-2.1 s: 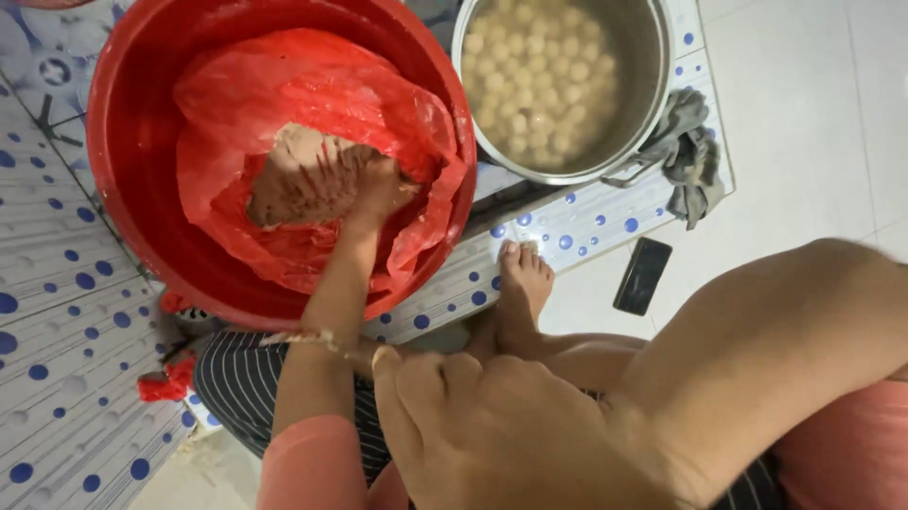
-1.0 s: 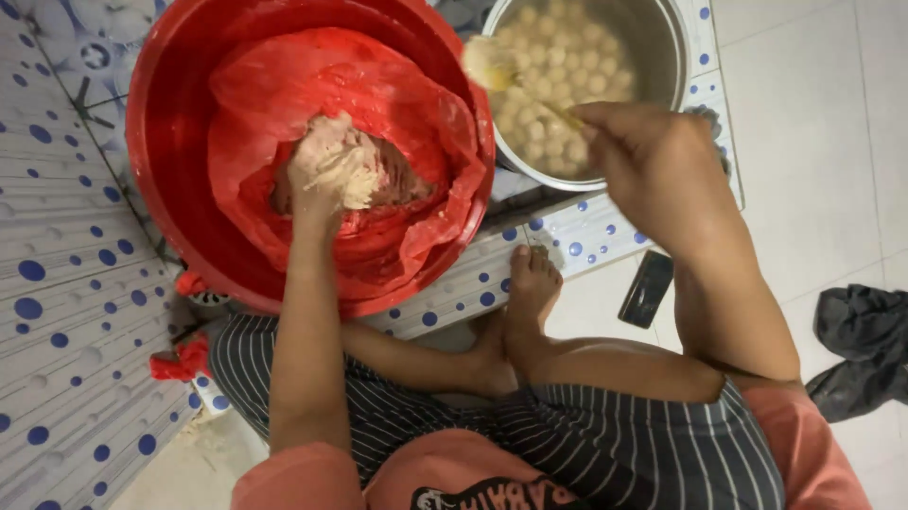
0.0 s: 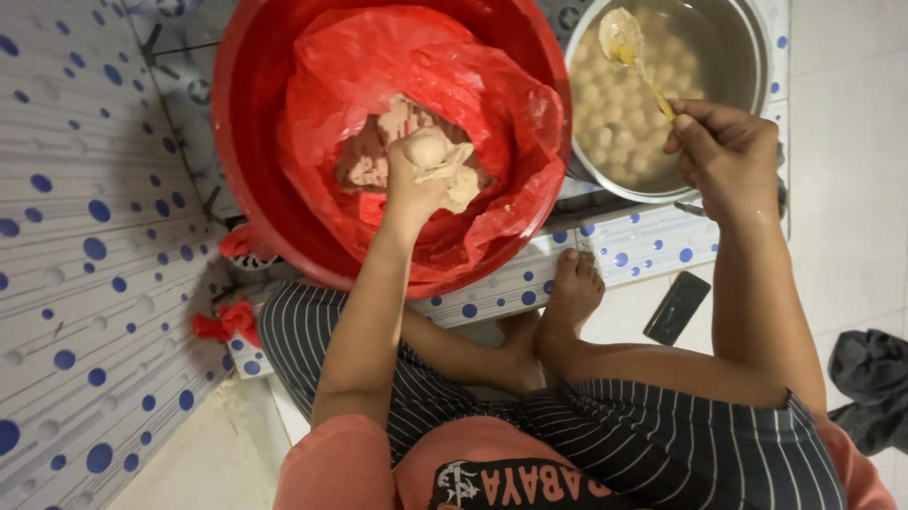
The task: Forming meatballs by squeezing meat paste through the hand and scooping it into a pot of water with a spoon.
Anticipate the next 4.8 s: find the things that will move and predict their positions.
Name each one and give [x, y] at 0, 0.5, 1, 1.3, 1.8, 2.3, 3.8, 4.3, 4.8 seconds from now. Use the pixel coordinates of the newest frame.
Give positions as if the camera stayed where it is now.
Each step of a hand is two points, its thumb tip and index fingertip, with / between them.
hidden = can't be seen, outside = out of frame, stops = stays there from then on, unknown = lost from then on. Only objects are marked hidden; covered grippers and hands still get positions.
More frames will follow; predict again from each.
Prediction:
yellow-handled spoon: [643, 71] [627, 79] [616, 84] [605, 89] [552, 117] [488, 147] [698, 143] [607, 135] [621, 126]
left hand: [470, 150]/[450, 149] [470, 159]/[460, 141] [455, 146]/[456, 145] [467, 155]/[459, 148] [455, 141]/[430, 152] [475, 158]/[464, 148] [409, 178]/[397, 163] [403, 144]/[400, 135] [444, 149]/[421, 156]
right hand: [680, 116]/[668, 104] [667, 120]/[655, 111] [657, 123]/[646, 114] [648, 128]/[636, 117] [601, 164]/[589, 151] [549, 194]/[529, 178] [723, 168]/[713, 161] [633, 158]/[624, 151] [651, 162]/[640, 142]

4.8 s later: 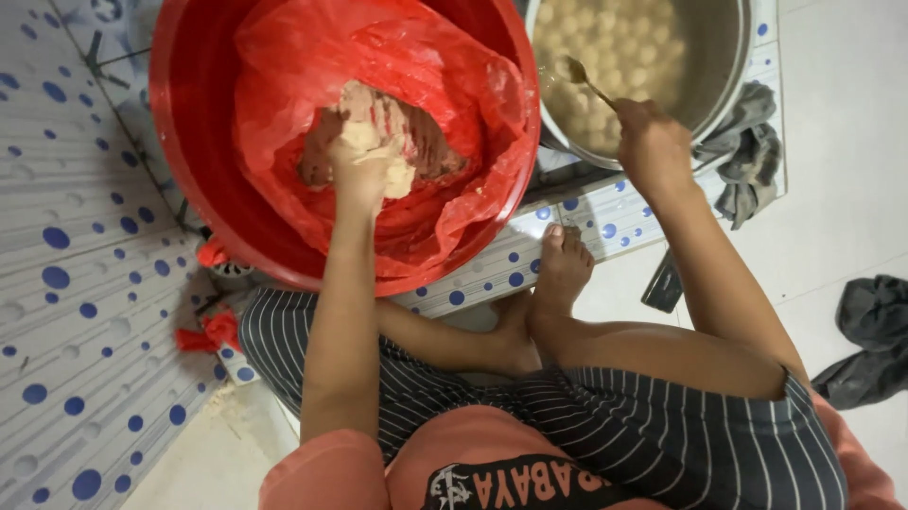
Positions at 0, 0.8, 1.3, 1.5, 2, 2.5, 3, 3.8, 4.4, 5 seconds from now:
yellow-handled spoon: [593, 88] [598, 76] [598, 77] [598, 76] [595, 74] [557, 81] [453, 138] [589, 82] [638, 48] [601, 47]
meat paste ball: [369, 144] [391, 152] [392, 146] [389, 153] [391, 148] [391, 150] [405, 148] [561, 46] hidden hidden
left hand: [407, 132]/[383, 143] [432, 143]/[410, 152] [435, 150]/[415, 130] [431, 145]/[408, 160] [438, 150]/[414, 134] [409, 132]/[413, 146] [446, 156]/[429, 142] [424, 129]/[401, 111] [391, 179]/[375, 165] [407, 131]/[394, 106]
right hand: [628, 124]/[615, 103] [637, 108]/[625, 96] [635, 108]/[624, 99] [636, 108]/[626, 103] [636, 109]/[625, 102] [601, 122]/[593, 122] [520, 177]/[502, 165] [616, 114]/[607, 130] [655, 80]/[644, 73] [630, 89]/[621, 79]

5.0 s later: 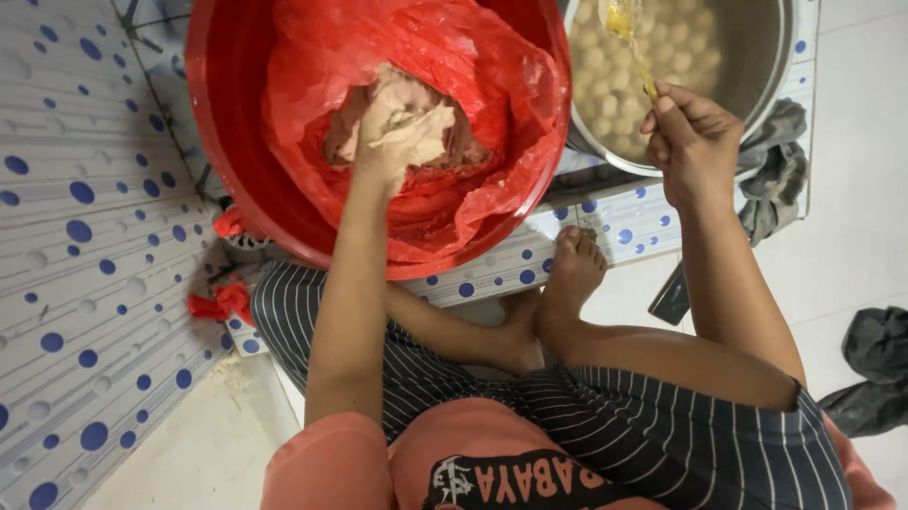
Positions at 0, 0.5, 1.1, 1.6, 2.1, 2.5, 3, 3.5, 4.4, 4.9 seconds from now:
yellow-handled spoon: [636, 54] [640, 93] [635, 67] [623, 60] [614, 57] [536, 94] [472, 133] [576, 104] [488, 159] [537, 130]
meat paste ball: [407, 125] [416, 129] [432, 135] [429, 133] [432, 129] [433, 129] [435, 123] [545, 63] hidden hidden
left hand: [432, 121]/[421, 95] [454, 130]/[433, 114] [470, 129]/[461, 132] [467, 134]/[449, 134] [479, 140]/[455, 139] [481, 142]/[459, 117] [470, 131]/[464, 124] [457, 129]/[442, 132] [451, 115]/[440, 109] [457, 113]/[434, 109]
right hand: [661, 98]/[653, 87] [648, 110]/[646, 138] [659, 107]/[650, 94] [650, 106]/[642, 95] [645, 109]/[636, 94] [583, 148]/[574, 130] [541, 178]/[515, 158] [605, 141]/[599, 164] [533, 183]/[519, 174] [577, 160]/[565, 150]

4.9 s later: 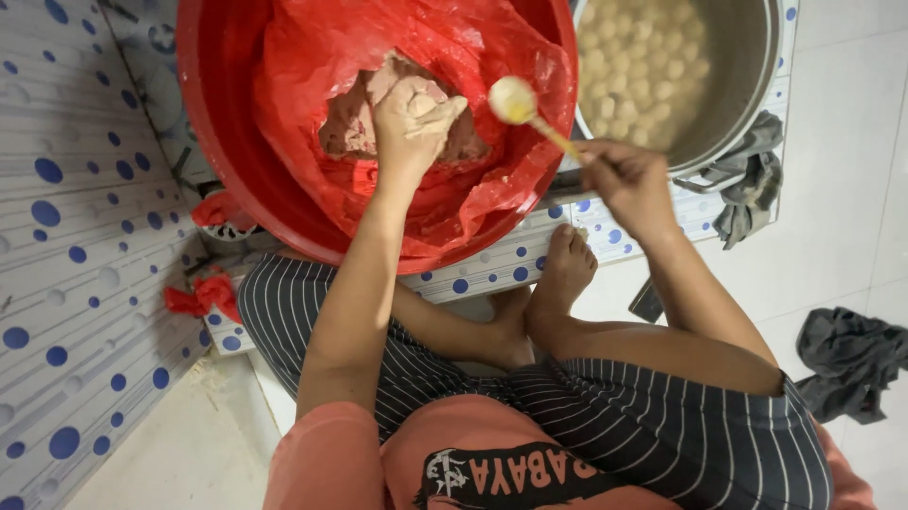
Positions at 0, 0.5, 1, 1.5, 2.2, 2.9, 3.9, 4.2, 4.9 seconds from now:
yellow-handled spoon: [543, 127] [573, 106] [572, 103] [570, 102] [546, 103] [503, 162] [542, 157] [516, 188] [446, 145]
meat paste ball: [420, 108] [436, 105] [442, 100] [441, 110] [450, 112] [470, 139] hidden hidden hidden
meat paste ball: hidden hidden hidden hidden hidden hidden [480, 176] [462, 190] [422, 174]
left hand: [463, 106]/[441, 101] [464, 100]/[465, 100] [485, 109]/[458, 125] [477, 114]/[460, 108] [496, 127]/[472, 104] [467, 142]/[462, 134] [515, 140]/[511, 126] [499, 148]/[490, 157] [422, 131]/[422, 132]
right hand: [582, 159]/[570, 149] [609, 140]/[598, 128] [609, 139]/[599, 127] [607, 138]/[596, 126] [593, 155]/[585, 135] [557, 183]/[542, 176] [581, 188]/[571, 175] [702, 270]/[695, 259] [644, 295]/[667, 293]

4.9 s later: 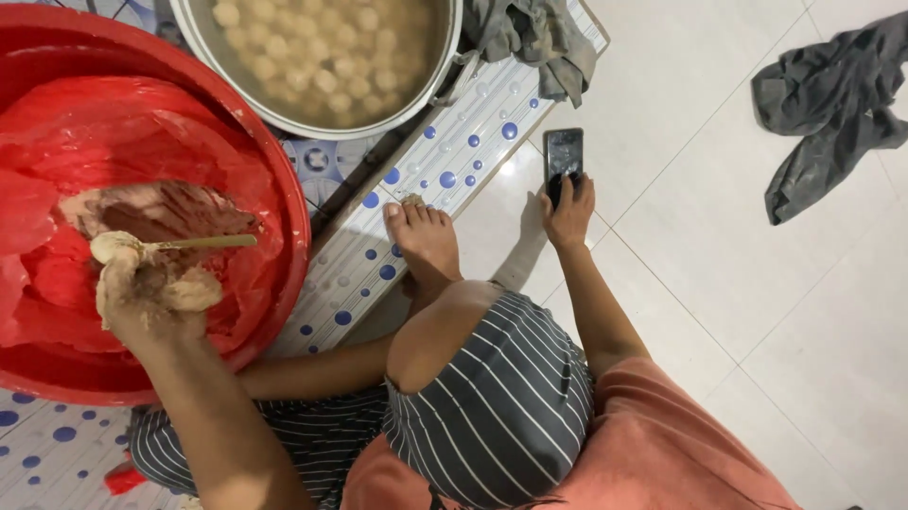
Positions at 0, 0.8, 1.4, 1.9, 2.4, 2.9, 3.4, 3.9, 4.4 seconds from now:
yellow-handled spoon: [173, 245] [203, 245] [205, 246] [200, 245] [194, 253] [213, 235] [183, 180] [165, 252] [243, 176]
meat paste ball: [170, 286] [158, 291] [161, 292] [158, 292] [155, 299] [156, 283] [149, 260] [114, 248] [158, 221]
left hand: [132, 256]/[130, 258] [138, 251]/[154, 283] [127, 271]/[129, 275] [134, 263]/[133, 280] [129, 268]/[127, 291] [136, 245]/[144, 268] [125, 208]/[136, 218] [162, 222]/[155, 220] [192, 194]/[186, 214]
right hand: [543, 193]/[566, 174] [317, 239]/[289, 206] [534, 183]/[586, 165] [529, 188]/[572, 164] [532, 190]/[591, 169] [368, 208]/[347, 184] [235, 199]/[219, 192] [212, 245]/[207, 249] [291, 185]/[276, 183]

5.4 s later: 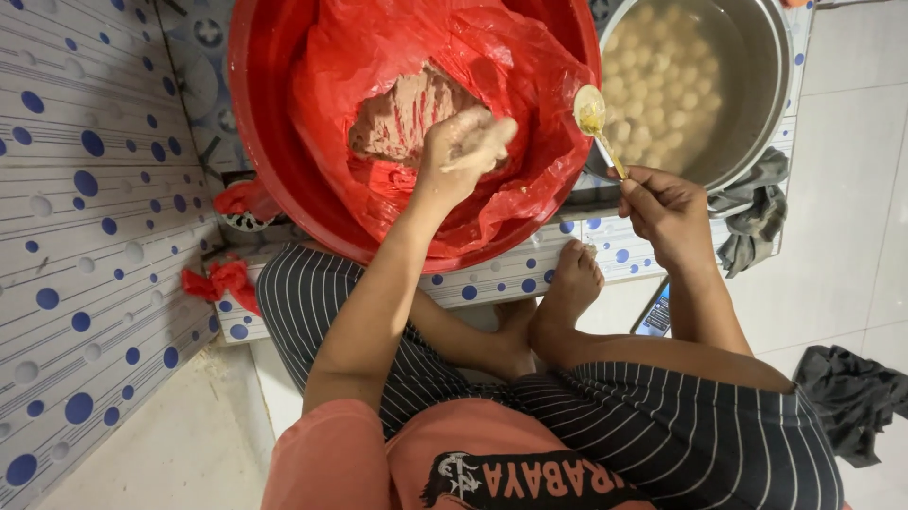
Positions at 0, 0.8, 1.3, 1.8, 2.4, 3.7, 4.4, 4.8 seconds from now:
yellow-handled spoon: [603, 144] [606, 142] [611, 133] [542, 139] [528, 182] [522, 201] [665, 93] [645, 108]
meat paste ball: [470, 139] [476, 135] [471, 137] [481, 145] [498, 156] hidden hidden hidden
meat paste ball: hidden hidden hidden hidden hidden [494, 150] [439, 132] [444, 125]
left hand: [526, 149]/[490, 148] [513, 147]/[488, 149] [516, 153]/[497, 131] [510, 160]/[500, 150] [484, 164]/[483, 159] [519, 162]/[512, 148] [452, 103]/[453, 102] [473, 133]/[463, 129]
right hand: [626, 181]/[615, 173] [628, 182]/[619, 171] [635, 175]/[627, 164] [592, 182]/[582, 164] [566, 203]/[554, 198] [563, 220]/[548, 208] [678, 130]/[669, 126] [657, 129]/[651, 125]

